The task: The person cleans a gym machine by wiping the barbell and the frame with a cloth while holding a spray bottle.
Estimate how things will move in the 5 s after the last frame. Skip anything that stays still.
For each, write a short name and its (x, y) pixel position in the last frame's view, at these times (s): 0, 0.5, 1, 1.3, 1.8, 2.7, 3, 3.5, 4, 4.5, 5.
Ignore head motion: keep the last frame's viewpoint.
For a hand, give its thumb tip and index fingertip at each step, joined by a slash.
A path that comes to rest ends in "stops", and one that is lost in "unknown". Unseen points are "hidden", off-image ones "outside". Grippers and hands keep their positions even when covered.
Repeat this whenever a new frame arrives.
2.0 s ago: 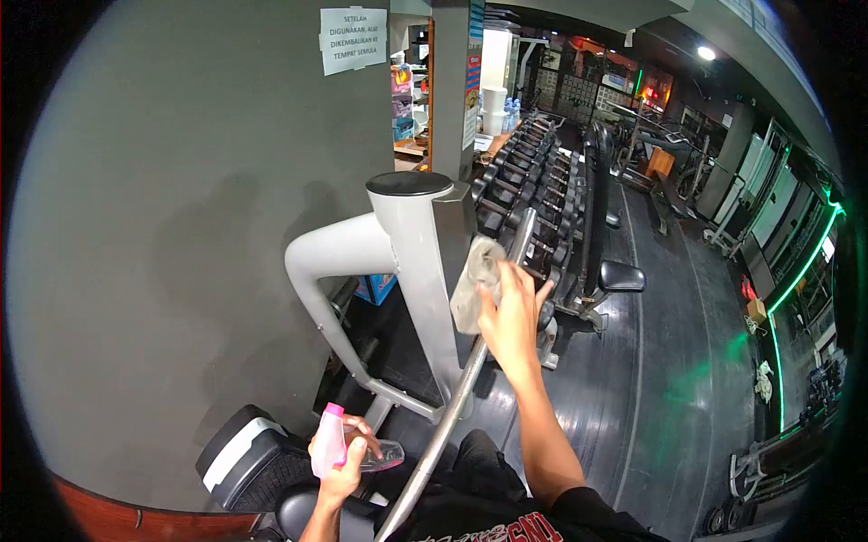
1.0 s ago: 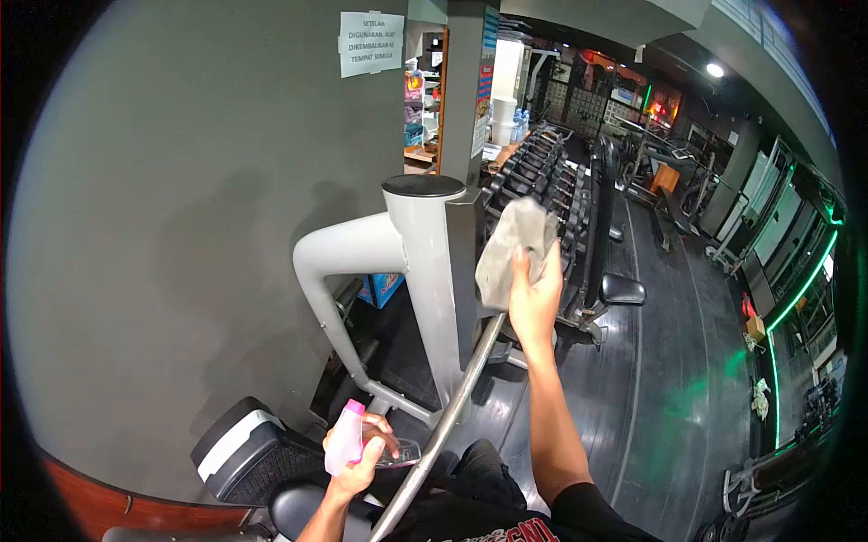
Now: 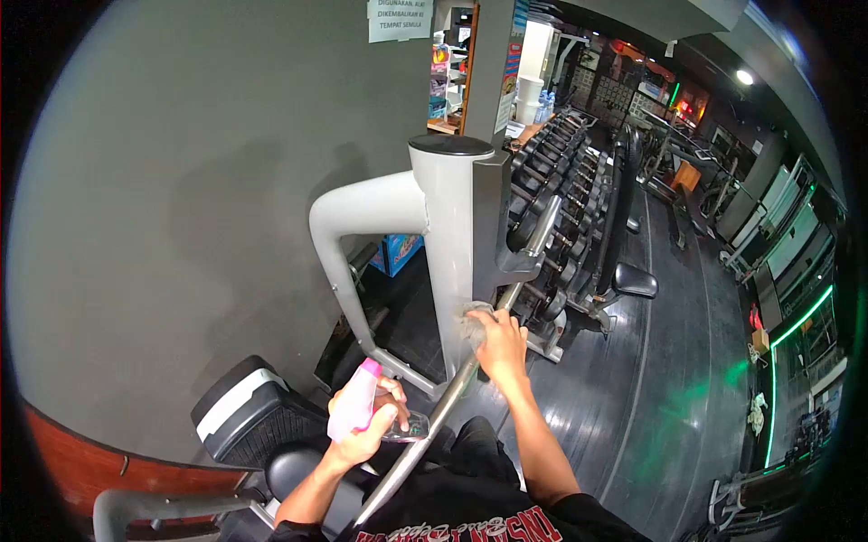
beige cleaning cloth: (473, 322) (517, 362) (465, 396) (423, 338) (441, 355) (470, 383) (468, 374) (487, 387) (476, 359) stops
clear spray bottle with pink nozzle: (372, 409) (432, 450) (480, 484) (478, 485) (461, 482) (455, 485) (468, 491) (455, 488) (470, 483) (467, 480) (456, 477)
left hand: (391, 405)/(390, 380) (463, 442)/(455, 424) (499, 473)/(496, 459) (489, 480)/(485, 468) (475, 476)/(466, 464) (473, 477)/(467, 469) (484, 486)/(478, 477) (472, 482)/(466, 473) (487, 478)/(483, 470) (481, 477)/(479, 463) (472, 474)/(468, 464)
right hand: (490, 343)/(479, 314) (530, 357)/(518, 345) (464, 396)/(466, 380) (434, 357)/(427, 355) (445, 375)/(442, 364) (482, 382)/(469, 369) (469, 362)/(464, 357) (489, 379)/(487, 370) (475, 368)/(484, 354) (473, 362)/(484, 349) (475, 363)/(484, 347)

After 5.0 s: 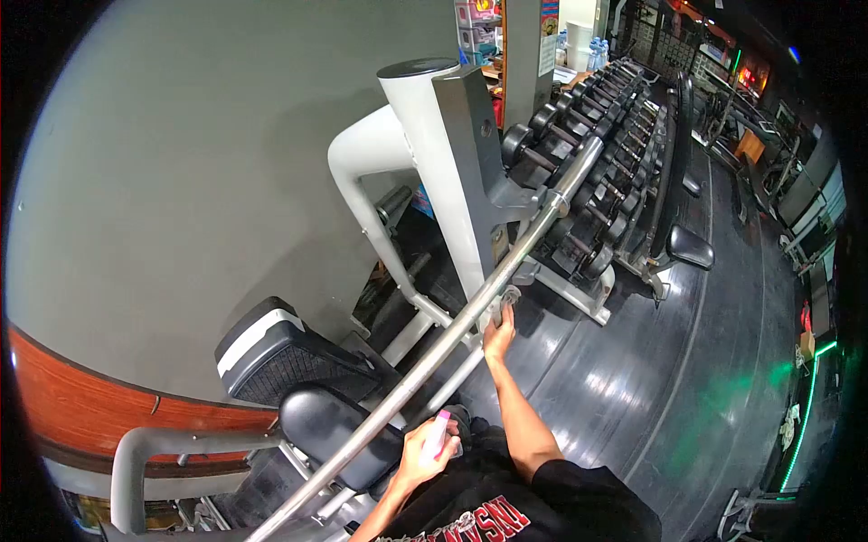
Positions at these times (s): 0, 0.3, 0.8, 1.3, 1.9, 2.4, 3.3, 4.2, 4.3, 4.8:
beige cleaning cloth: (500, 305) (504, 318) (501, 309) (502, 301) (485, 323) (489, 325) (425, 281) (440, 283) (452, 293) (455, 325)
clear spray bottle with pink nozzle: (438, 436) (434, 434) (442, 430) (439, 433) (434, 433) (427, 430) (446, 437) (453, 427) (457, 426) (450, 429)
left hand: (456, 436)/(454, 425) (453, 435)/(451, 421) (461, 430)/(459, 415) (457, 432)/(456, 418) (455, 431)/(452, 416) (449, 430)/(445, 416) (463, 434)/(458, 423) (467, 427)/(462, 412) (471, 425)/(464, 411) (463, 428)/(458, 414)
right hand: (495, 314)/(506, 298) (513, 310)/(516, 301) (502, 319)/(509, 301) (489, 306)/(504, 295) (493, 312)/(482, 309) (499, 307)/(490, 302) (437, 292)/(420, 287) (449, 298)/(438, 287) (460, 309)/(451, 295) (461, 337)/(453, 331)

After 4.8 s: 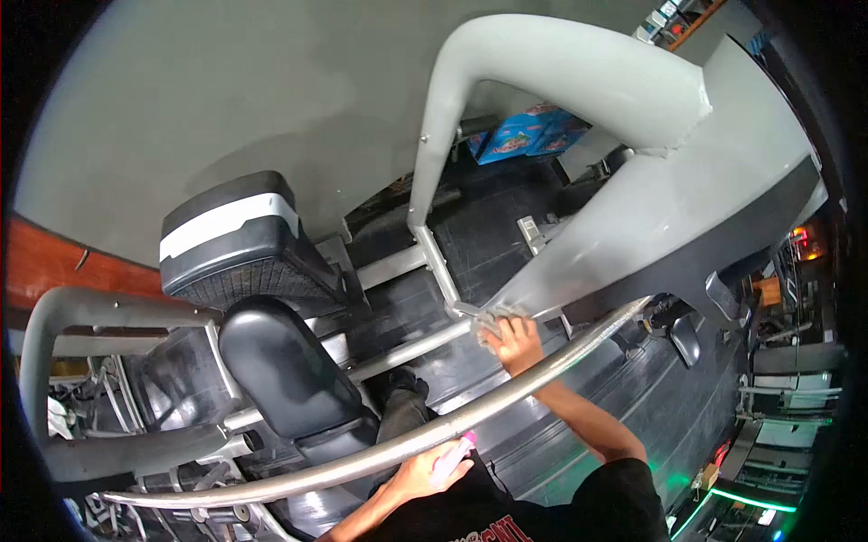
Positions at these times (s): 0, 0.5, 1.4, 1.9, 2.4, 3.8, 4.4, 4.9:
beige cleaning cloth: (496, 321) (492, 321) (535, 327) (525, 327) (573, 399) (456, 452) (599, 334) (315, 513)
clear spray bottle with pink nozzle: (453, 458) (476, 458) (475, 473) (471, 485) (478, 492) outside outside outside
left hand: (469, 463)/(470, 445) (491, 460)/(493, 444) (493, 480)/(495, 467) (489, 484)/(495, 470) (499, 493)/(504, 460) (487, 539)/outside outside outside
right hand: (496, 339)/(491, 328) (498, 343)/(498, 336) (514, 330)/(532, 323) (540, 316)/(533, 310) (596, 405)/(588, 383) (469, 468)/(457, 461) (590, 357)/(600, 331) (321, 519)/(282, 524)

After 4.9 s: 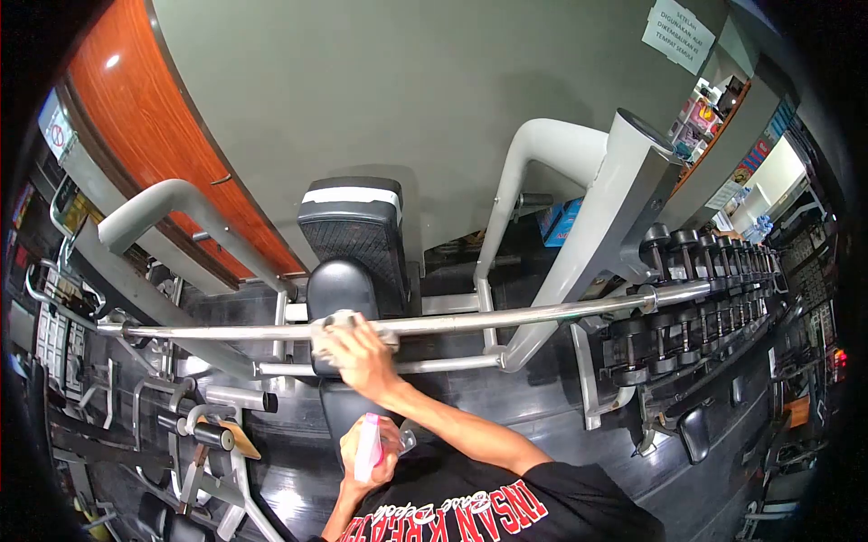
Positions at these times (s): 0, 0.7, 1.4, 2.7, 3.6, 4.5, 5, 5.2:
beige cleaning cloth: (346, 336) (563, 287) (405, 299) (496, 382) (646, 367) (665, 319) (703, 231) (670, 176)
clear spray bottle with pink nozzle: (373, 446) (375, 411) (369, 413) (418, 409) (591, 392) (638, 321) (616, 330) (600, 335)
left hand: (392, 441)/(394, 441) (397, 413)/(394, 406) (388, 414)/(387, 414) (445, 419)/(446, 400) (609, 396)/(612, 375) (655, 321)/(652, 309) (634, 328)/(633, 315) (620, 334)/(617, 319)
right hand: (343, 351)/(322, 328) (549, 298)/(554, 277) (420, 293)/(415, 285) (536, 372)/(506, 350) (672, 348)/(654, 327) (695, 307)/(671, 287) (691, 235)/(710, 215) (663, 205)/(676, 161)

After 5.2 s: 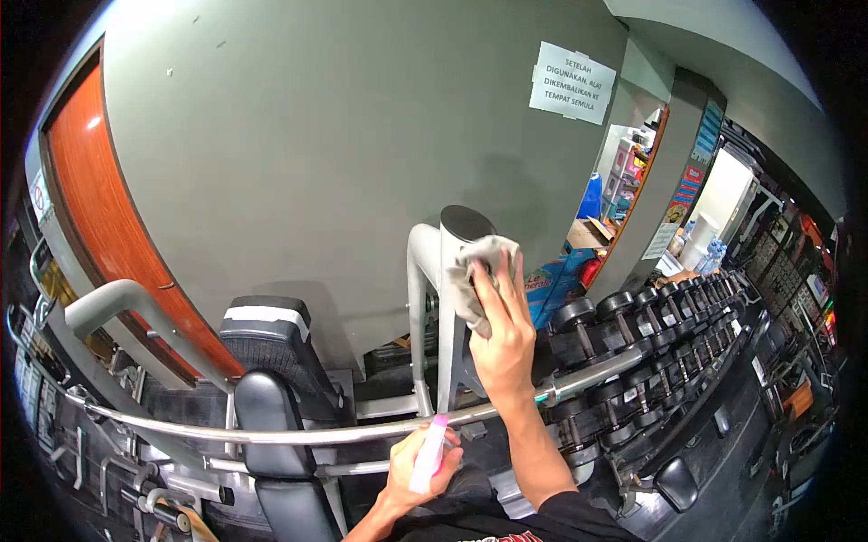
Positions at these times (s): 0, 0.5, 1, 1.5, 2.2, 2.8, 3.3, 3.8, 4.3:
beige cleaning cloth: (480, 278) (473, 371) (476, 373) (465, 241) (546, 221) (460, 366) (487, 266) (517, 344) (491, 351)
clear spray bottle with pink nozzle: (430, 454) (393, 454) (376, 461) (390, 468) (373, 472) (393, 473) (395, 472) (410, 469) (396, 473)
left hand: (459, 452)/(451, 438) (418, 446)/(412, 435) (399, 453)/(394, 444) (420, 467)/(416, 458) (397, 468)/(394, 463) (422, 475)/(416, 462) (421, 473)/(417, 463) (429, 471)/(430, 455) (417, 471)/(415, 459)
right hand: (485, 311)/(476, 261) (485, 379)/(472, 354) (475, 383)/(467, 359) (475, 246)/(467, 211) (542, 229)/(548, 207) (474, 365)/(472, 346) (498, 292)/(494, 259) (519, 312)/(518, 300) (501, 380)/(494, 350)

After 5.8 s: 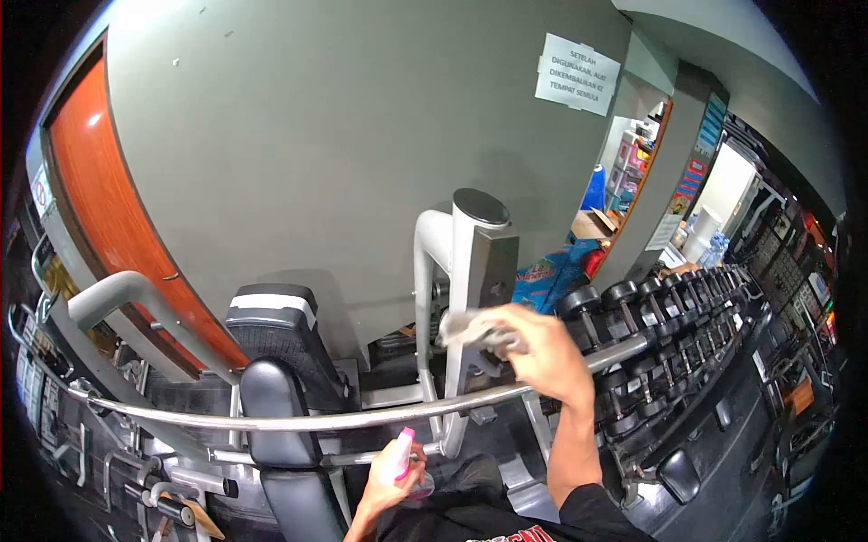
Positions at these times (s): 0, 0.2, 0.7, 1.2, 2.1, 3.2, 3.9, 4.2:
beige cleaning cloth: (477, 331) (450, 265) (538, 344) (482, 233) (487, 234) (491, 348) (494, 352) (565, 369)
clear spray bottle with pink nozzle: (401, 461) (393, 461) (393, 466) (419, 461) (391, 455) (396, 446) (401, 452) (395, 449)
left hand: (422, 460)/(419, 446) (414, 458)/(410, 445) (411, 463)/(409, 455) (440, 464)/(439, 453) (417, 451)/(411, 443) (418, 442)/(415, 430) (428, 448)/(424, 440) (423, 446)/(418, 437)
right hand: (503, 346)/(482, 319) (462, 306)/(445, 286) (554, 333)/(536, 318) (500, 265)/(486, 229) (529, 251)/(491, 225) (506, 358)/(493, 336) (515, 362)/(501, 336) (546, 381)/(569, 359)

